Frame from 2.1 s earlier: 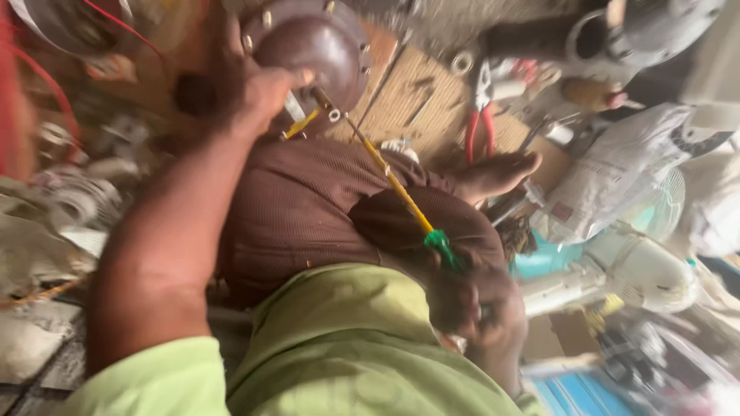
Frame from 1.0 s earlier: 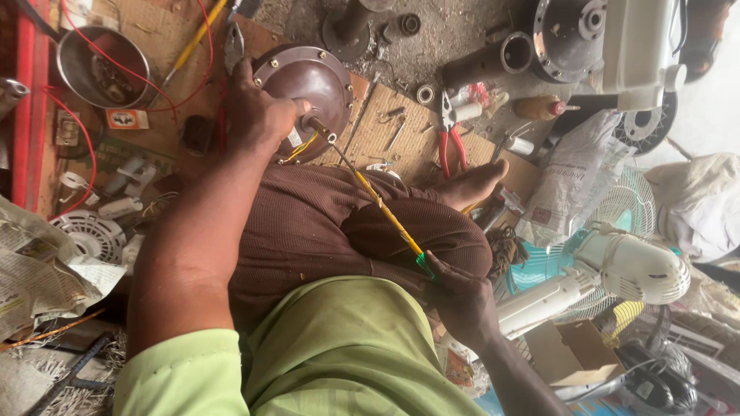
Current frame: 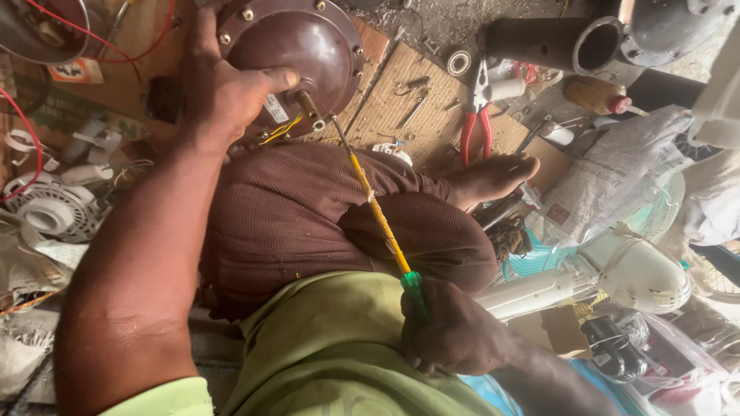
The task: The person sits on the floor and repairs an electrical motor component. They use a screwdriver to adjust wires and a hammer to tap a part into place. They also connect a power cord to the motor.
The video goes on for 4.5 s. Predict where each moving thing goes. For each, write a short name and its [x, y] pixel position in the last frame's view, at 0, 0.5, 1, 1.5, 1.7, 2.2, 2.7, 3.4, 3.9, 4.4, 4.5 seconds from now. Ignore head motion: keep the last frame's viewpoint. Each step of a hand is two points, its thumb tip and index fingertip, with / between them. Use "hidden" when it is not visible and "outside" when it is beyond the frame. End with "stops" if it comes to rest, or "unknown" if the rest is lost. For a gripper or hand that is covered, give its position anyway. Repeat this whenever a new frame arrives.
brown round fan motor: [296, 58] [284, 64] [317, 71] [345, 86] [350, 67] [355, 65] [352, 70] [351, 78] [358, 95] [315, 81] [313, 74]
long yellow screwdriver with green handle: [382, 220] [382, 216] [424, 210] [442, 157] [472, 186] [472, 186] [472, 186] [472, 186] [472, 186] [467, 154] [466, 153]
left hand: [291, 77]/outside [281, 79]/outside [317, 62]/[259, 13] [361, 82]/[339, 20] [370, 91]/[338, 27] [377, 93]/[339, 33] [378, 94]/[338, 36] [383, 105]/[342, 61] [363, 50]/[323, 37] [288, 51]/[292, 32] [280, 55]/[281, 33]
right hand: [415, 342]/[410, 322] [429, 334]/[413, 294] [450, 288]/[445, 256] [449, 140]/[456, 108] [431, 86]/[428, 56] [415, 77]/[412, 72] [423, 77]/[415, 64] [412, 70]/[409, 67] [414, 103]/[420, 97] [447, 148]/[451, 132] [456, 149]/[460, 133]

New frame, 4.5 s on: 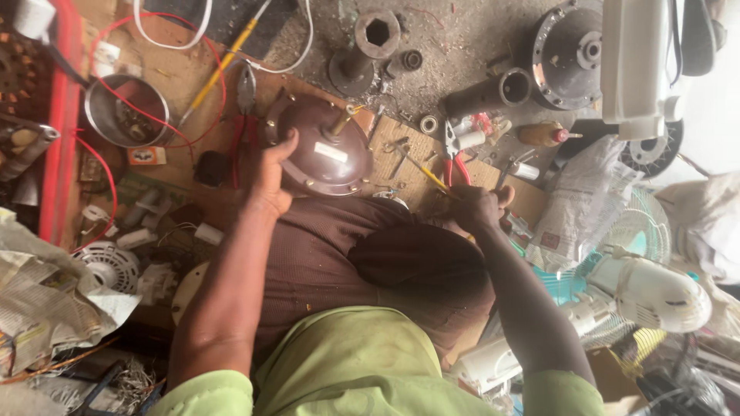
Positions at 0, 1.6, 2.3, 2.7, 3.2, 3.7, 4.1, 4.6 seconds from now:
brown round fan motor: [320, 143] [328, 126] [323, 133] [326, 134] [324, 138] [312, 130] stops
long yellow screwdriver with green handle: [453, 196] [472, 173] stops
hammer with dark handle: hidden hidden [380, 147] [357, 135] [397, 148] [449, 188] [456, 213] [456, 213]
left hand: [296, 130]/[295, 120] [351, 155]/[309, 106] [335, 171]/[300, 116] [329, 159]/[300, 118] [318, 147]/[316, 116] [329, 148]/[317, 135] [322, 148]/[310, 159] [320, 185]/[329, 200]
right hand: [444, 195]/[446, 183] [539, 227]/[537, 224] [390, 163]/[384, 135] [364, 151]/[356, 133] [408, 162]/[391, 140] [439, 186]/[435, 167] [383, 188]/[387, 174] [490, 183]/[494, 180]

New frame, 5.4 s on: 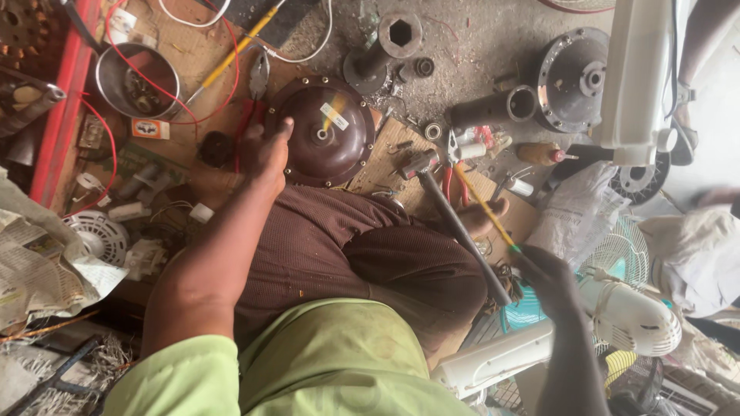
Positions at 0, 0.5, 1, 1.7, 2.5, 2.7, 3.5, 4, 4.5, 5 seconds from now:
brown round fan motor: [321, 132] [326, 137] [325, 124] [318, 126] [331, 128] [336, 129] [354, 127] [355, 121] [329, 119] [344, 90]
long yellow screwdriver with green handle: [488, 213] [443, 254] [398, 263] [391, 260] [412, 246] [409, 253] [419, 242] [399, 283] [417, 293] [417, 268]
left hand: [292, 115]/[268, 114] [312, 133]/[281, 131] [312, 119]/[270, 105] [304, 122]/[273, 112] [318, 139]/[281, 123] [323, 142]/[287, 126] [339, 129]/[293, 121] [346, 203]/[347, 203] [380, 92]/[377, 88] [384, 79]/[378, 75]
right hand: [516, 256]/[512, 247] [487, 319]/[487, 297] [435, 328]/[436, 309] [427, 322]/[429, 305] [448, 305]/[445, 274] [452, 335]/[444, 308] [458, 282]/[447, 273] [479, 330]/[466, 315] [459, 340]/[454, 312] [453, 321]/[455, 299]

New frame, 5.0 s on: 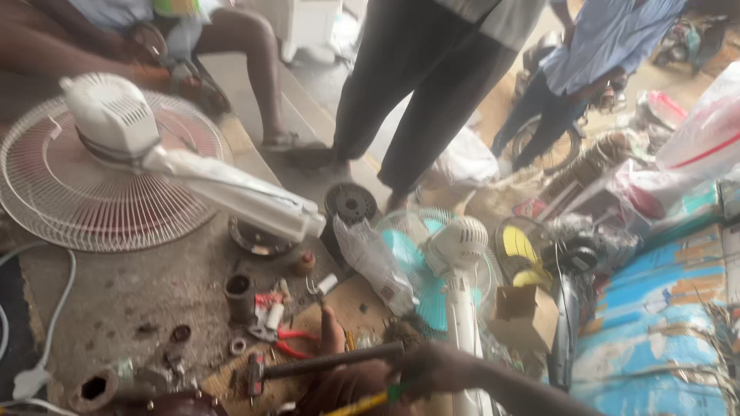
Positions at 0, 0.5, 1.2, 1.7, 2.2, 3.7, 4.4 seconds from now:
brown round fan motor: [162, 406] outside outside outside outside outside outside
long yellow screwdriver with green handle: [358, 404] [353, 410] outside outside outside outside outside
left hand: [173, 364]/[171, 364] outside outside outside outside outside outside
right hand: [406, 397]/[391, 383] [433, 413]/[420, 396] outside/[399, 411] outside/[391, 405] outside outside outside

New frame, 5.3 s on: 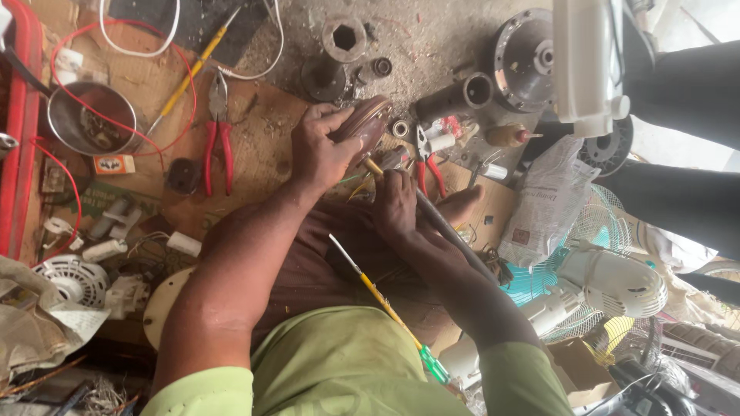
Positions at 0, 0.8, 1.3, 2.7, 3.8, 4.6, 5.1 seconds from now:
brown round fan motor: [362, 133] [354, 130] [360, 116] [356, 133] [335, 143] [339, 201] [341, 194]
left hand: [356, 140]/[349, 108] [366, 122]/[342, 107] [359, 125]/[349, 90] [350, 138]/[340, 105] [336, 149]/[322, 150] [322, 200]/[312, 215] [312, 217]/[299, 208]
right hand: [374, 164]/[381, 163] [374, 170]/[392, 145] [387, 152]/[386, 155] [385, 150]/[375, 164] [366, 168]/[357, 164] [349, 152]/[353, 138] [353, 158]/[352, 139]

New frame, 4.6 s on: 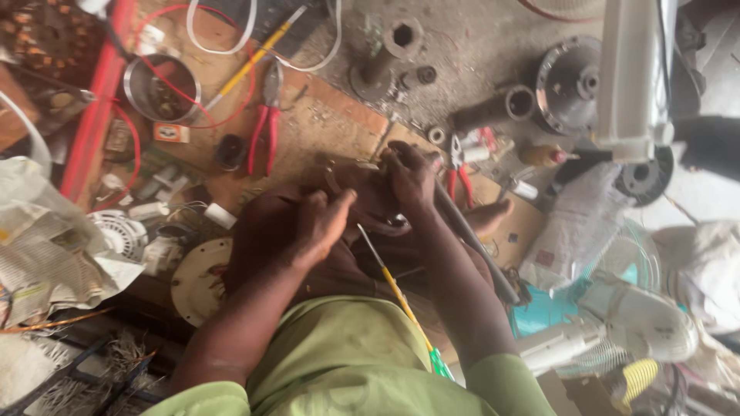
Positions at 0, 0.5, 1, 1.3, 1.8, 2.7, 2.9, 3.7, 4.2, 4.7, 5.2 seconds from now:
brown round fan motor: [368, 196] [372, 191] [378, 195] [384, 193] [384, 193] [375, 199] [381, 199] [380, 203] [383, 202] [381, 192] [381, 192]
left hand: [352, 194]/[340, 208] [340, 208]/[328, 199] [357, 166]/[353, 151] [398, 156]/[386, 136] [402, 152]/[392, 140] [396, 149]/[399, 143] [396, 152]/[399, 145] [392, 158]/[395, 153] [388, 157]/[387, 145] [248, 155]/[252, 147] [101, 189]/[95, 183]
right hand: [385, 150]/[390, 138] [388, 157]/[388, 139] [387, 169]/[383, 163] [387, 170]/[385, 165] [385, 166]/[381, 151] [408, 208]/[402, 201] [457, 193]/[451, 189] [517, 165]/[521, 153] [547, 192]/[552, 184] [537, 212]/[537, 208] [538, 230]/[538, 224]

